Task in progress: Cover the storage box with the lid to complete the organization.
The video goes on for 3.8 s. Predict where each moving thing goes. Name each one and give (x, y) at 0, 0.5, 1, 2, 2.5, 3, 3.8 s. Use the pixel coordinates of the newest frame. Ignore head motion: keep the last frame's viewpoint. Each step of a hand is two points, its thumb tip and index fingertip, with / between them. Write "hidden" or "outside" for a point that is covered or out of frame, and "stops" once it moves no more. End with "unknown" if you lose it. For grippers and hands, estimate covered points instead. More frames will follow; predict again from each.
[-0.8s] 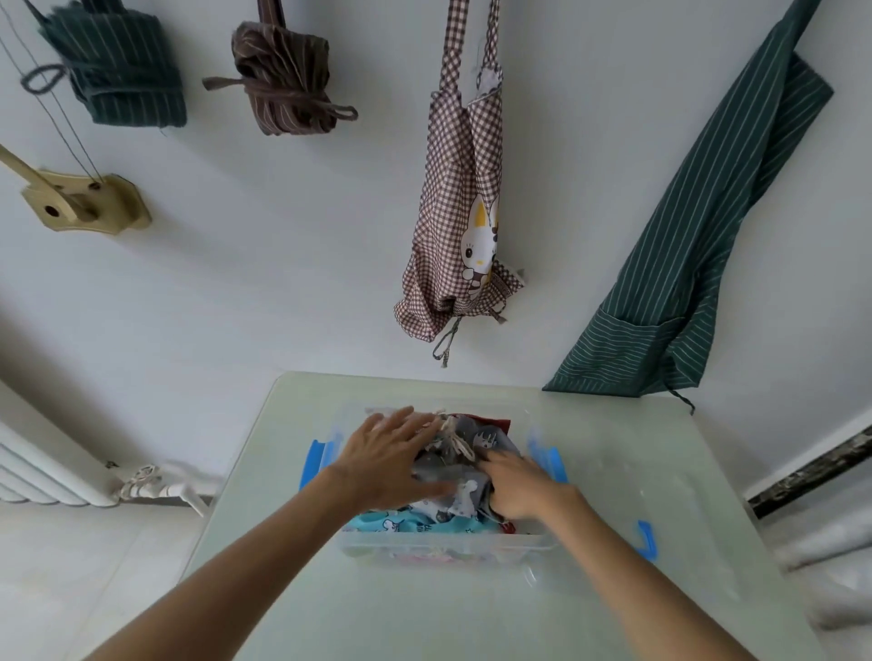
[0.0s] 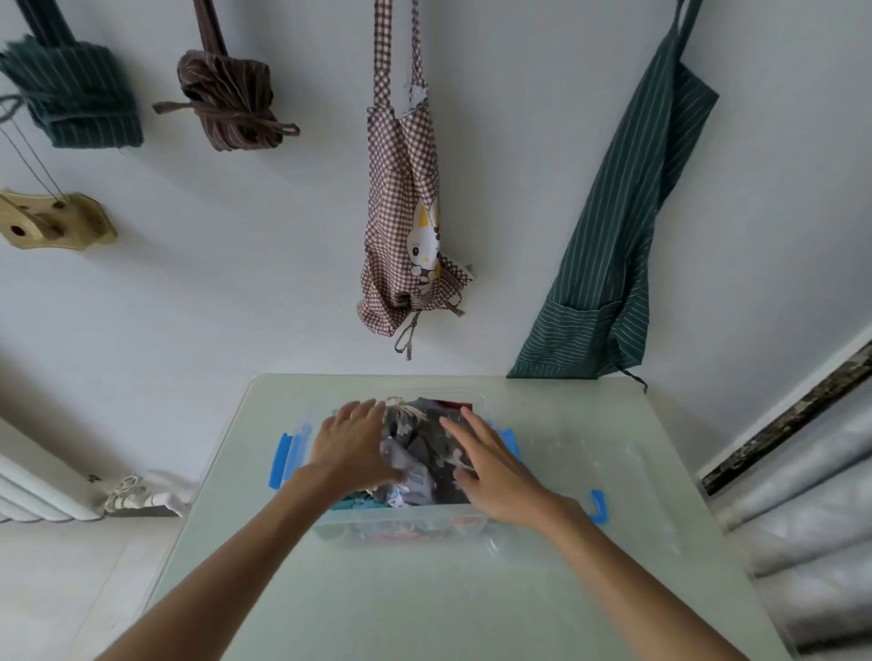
clear plastic lid with blue handle: (583, 496) (583, 496) (603, 501) (393, 439) (394, 454) stops
right hand: (457, 463)/(440, 412) (648, 542)/(654, 505) (664, 528)/(686, 520) (495, 424)/(508, 409) (495, 448)/(509, 439) (490, 451)/(504, 449) (491, 453)/(509, 437)

